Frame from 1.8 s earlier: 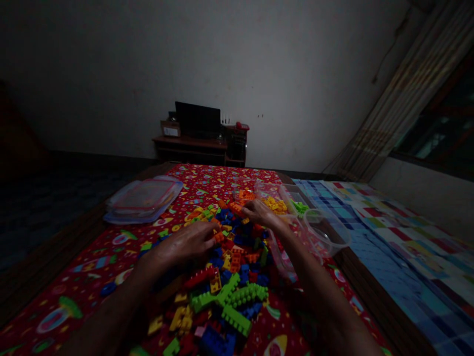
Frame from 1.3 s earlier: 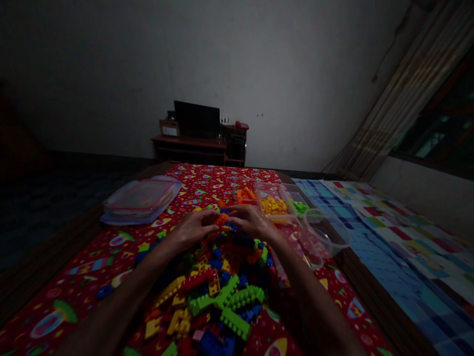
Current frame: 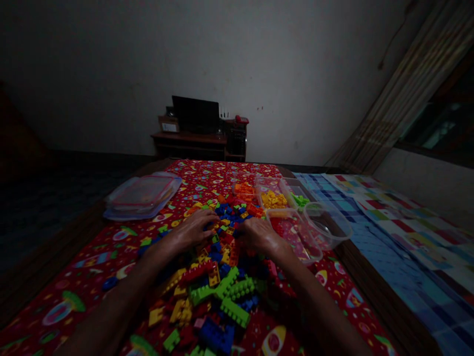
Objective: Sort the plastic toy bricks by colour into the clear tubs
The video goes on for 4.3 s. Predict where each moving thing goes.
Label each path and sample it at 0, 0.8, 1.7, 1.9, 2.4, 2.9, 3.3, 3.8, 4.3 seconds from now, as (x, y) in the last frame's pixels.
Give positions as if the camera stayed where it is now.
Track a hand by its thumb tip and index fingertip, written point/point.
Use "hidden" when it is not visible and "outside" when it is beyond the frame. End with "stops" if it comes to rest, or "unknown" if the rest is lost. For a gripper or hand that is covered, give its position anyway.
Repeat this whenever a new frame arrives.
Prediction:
small blue brick: hidden hidden hidden hidden (243, 220) (297, 188) (329, 203) hidden hidden
left hand: (213, 231)/(220, 222) (214, 222)/(220, 216) (212, 220)/(217, 217) (218, 219)/(217, 222) (220, 223)/(222, 223) unknown
right hand: (242, 237)/(240, 236) (259, 213)/(255, 205) (303, 200)/(301, 199) (262, 216)/(254, 213) (248, 228)/(241, 221) (291, 192)/(292, 192) (326, 205)/(329, 207) (314, 198)/(313, 197) (243, 238)/(232, 228)

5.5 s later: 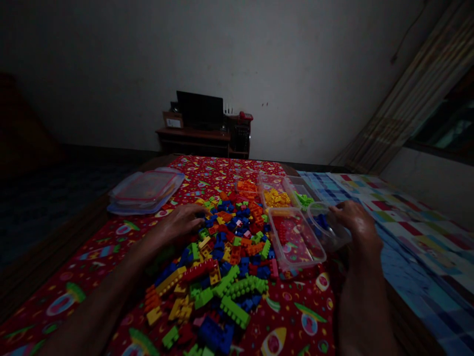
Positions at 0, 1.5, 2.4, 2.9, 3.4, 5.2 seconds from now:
left hand: (204, 220)/(210, 216) (222, 216)/(223, 202) (206, 223)/(211, 221) (191, 253)/(209, 236) (188, 283)/(210, 268) (251, 285)/(268, 272)
right hand: (333, 207)/(334, 213) (256, 209)/(252, 206) (255, 224)/(249, 224) outside (215, 241)/(209, 237) (307, 185)/(308, 187)

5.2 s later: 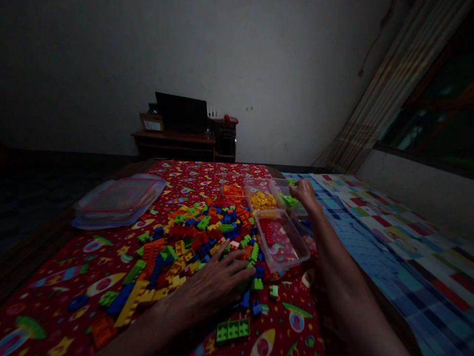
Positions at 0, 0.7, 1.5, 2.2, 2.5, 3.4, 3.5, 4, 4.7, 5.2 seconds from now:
green studded brick: hidden hidden (217, 274) (221, 241) (217, 236) (286, 183) (288, 196) hidden hidden hidden
left hand: (240, 292)/(256, 276) (221, 251)/(221, 254) (209, 269)/(216, 263) (211, 238)/(212, 236) (209, 234)/(210, 230) (196, 236)/(200, 232) (194, 229)/(198, 227) (192, 231)/(198, 224) (203, 226)/(203, 208) (207, 226)/(209, 216)
right hand: (291, 187)/(292, 189) (242, 275)/(238, 265) (265, 206)/(260, 198) (243, 211)/(238, 210) (225, 242)/(225, 242) (291, 184)/(290, 185) (292, 185)/(293, 186) (233, 237)/(227, 231) (233, 216)/(230, 210) (224, 228)/(219, 221)

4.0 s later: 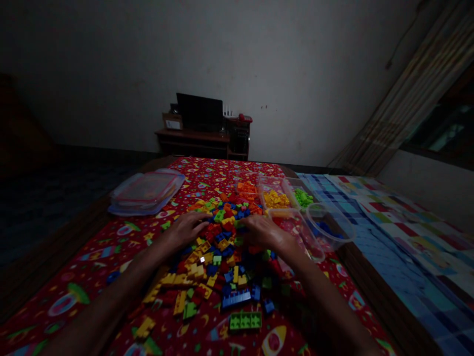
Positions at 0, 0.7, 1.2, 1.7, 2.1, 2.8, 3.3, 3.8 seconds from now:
left hand: (209, 223)/(213, 217) (220, 219)/(219, 202) (223, 219)/(225, 210) (221, 238)/(228, 237) (221, 244)/(228, 235) (224, 237)/(224, 233) (221, 227)/(218, 224) (219, 228)/(220, 224)
right hand: (247, 232)/(241, 226) (247, 211)/(244, 206) (239, 222)/(235, 215) (326, 210)/(323, 206) (272, 209)/(263, 205) (247, 226)/(245, 221) (232, 247)/(225, 239) (303, 201)/(302, 196)

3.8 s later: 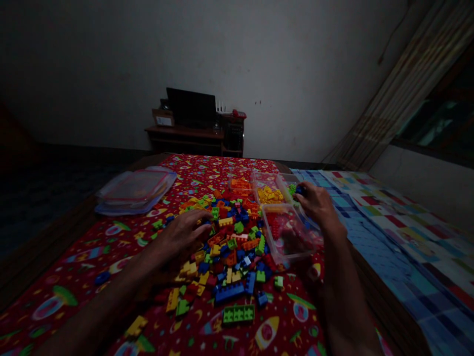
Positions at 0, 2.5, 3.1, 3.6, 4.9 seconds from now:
yellow brick: hidden (227, 229) (241, 208) hidden hidden
left hand: (211, 225)/(213, 221) (213, 225)/(212, 210) (212, 213)/(213, 205) (193, 221)/(197, 215) (206, 224)/(206, 220)
right hand: (295, 196)/(295, 191) (225, 236)/(224, 215) (243, 214)/(241, 208) (265, 184)/(263, 179) (277, 210)/(277, 213)

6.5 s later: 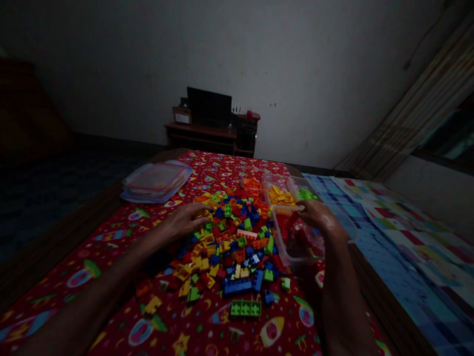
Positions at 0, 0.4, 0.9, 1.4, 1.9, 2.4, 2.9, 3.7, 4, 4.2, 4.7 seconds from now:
small orange brick: hidden hidden (251, 206) (262, 201) (254, 182) hidden hidden hidden hidden hidden hidden
left hand: (211, 218)/(212, 212) (209, 226)/(211, 220) (208, 219)/(209, 222) (230, 240)/(237, 233) (232, 252)/(242, 245) (235, 253)/(235, 255) (235, 255)/(232, 255) (234, 255)/(232, 256) (234, 255)/(231, 256) (234, 255)/(232, 256) (209, 212)/(211, 207)
right hand: (301, 211)/(296, 208) (252, 230)/(251, 231) (255, 216)/(254, 213) (267, 204)/(264, 200) (260, 175)/(262, 183) (264, 212)/(264, 207) (263, 214)/(260, 203) (255, 207)/(259, 205) (256, 186)/(261, 188) (256, 180)/(259, 177) (229, 223)/(219, 212)

